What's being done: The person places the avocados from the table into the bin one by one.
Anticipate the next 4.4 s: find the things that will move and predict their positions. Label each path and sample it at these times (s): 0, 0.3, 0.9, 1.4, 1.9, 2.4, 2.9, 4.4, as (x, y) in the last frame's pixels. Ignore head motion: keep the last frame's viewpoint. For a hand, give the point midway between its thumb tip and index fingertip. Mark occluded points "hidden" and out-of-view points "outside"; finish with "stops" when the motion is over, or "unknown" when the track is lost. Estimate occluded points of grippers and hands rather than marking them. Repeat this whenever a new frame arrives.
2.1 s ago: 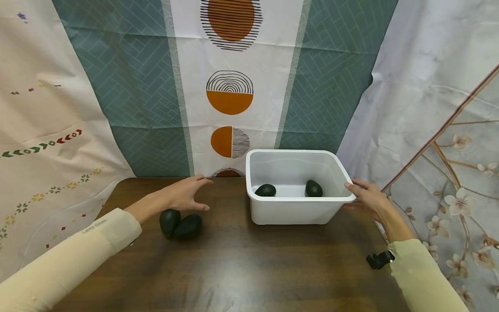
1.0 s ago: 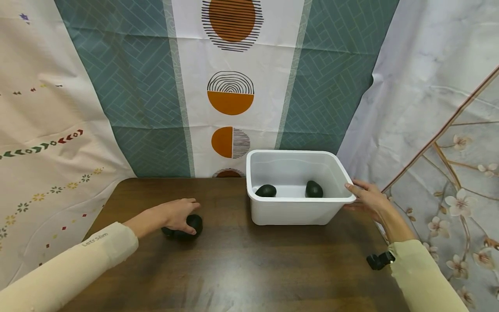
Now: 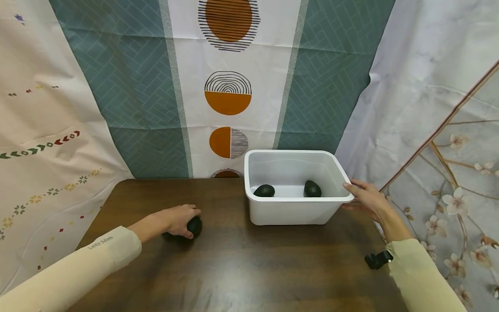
dark green avocado: (189, 228) (192, 227) (201, 217) (207, 205) (213, 202) (222, 194) (224, 186) (240, 166)
left hand: (194, 227) (196, 227) (205, 217) (211, 206) (218, 203) (227, 195) (230, 187) (244, 166)

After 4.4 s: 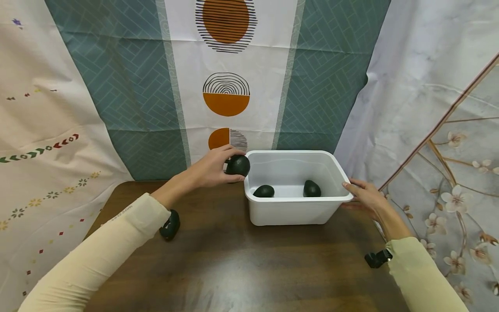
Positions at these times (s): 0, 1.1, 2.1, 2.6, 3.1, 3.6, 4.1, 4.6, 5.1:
dark green avocado: (238, 166) (249, 159) (263, 173) (264, 177) (280, 193) stops
left hand: (243, 167) (250, 153) (262, 173) (262, 176) (258, 173) (248, 174) (232, 174) (228, 175) (218, 180)

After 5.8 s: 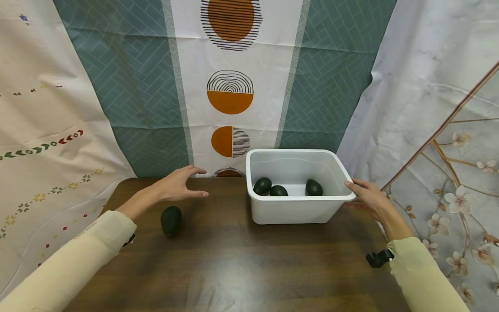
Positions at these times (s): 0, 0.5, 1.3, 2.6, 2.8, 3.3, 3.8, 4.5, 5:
dark green avocado: (172, 220) (172, 220) (172, 220) (173, 216) (173, 216) (178, 215) (188, 212) (211, 208) (222, 207)
left hand: (204, 182) (195, 187) (181, 198) (173, 216) (173, 215) (178, 214) (190, 212) (215, 210) (225, 209)

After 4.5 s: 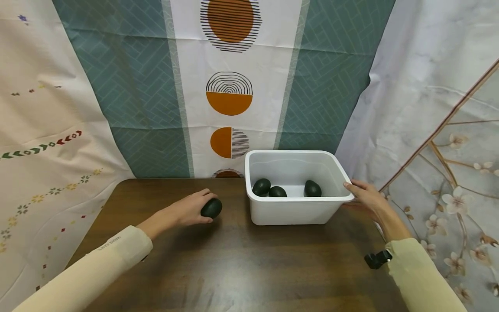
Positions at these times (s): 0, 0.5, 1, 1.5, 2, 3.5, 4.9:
dark green avocado: (211, 209) (221, 208) (225, 206) (227, 197) (229, 186) (250, 157) hidden
left hand: (214, 210) (224, 210) (227, 209) (229, 198) (232, 187) (251, 154) unknown

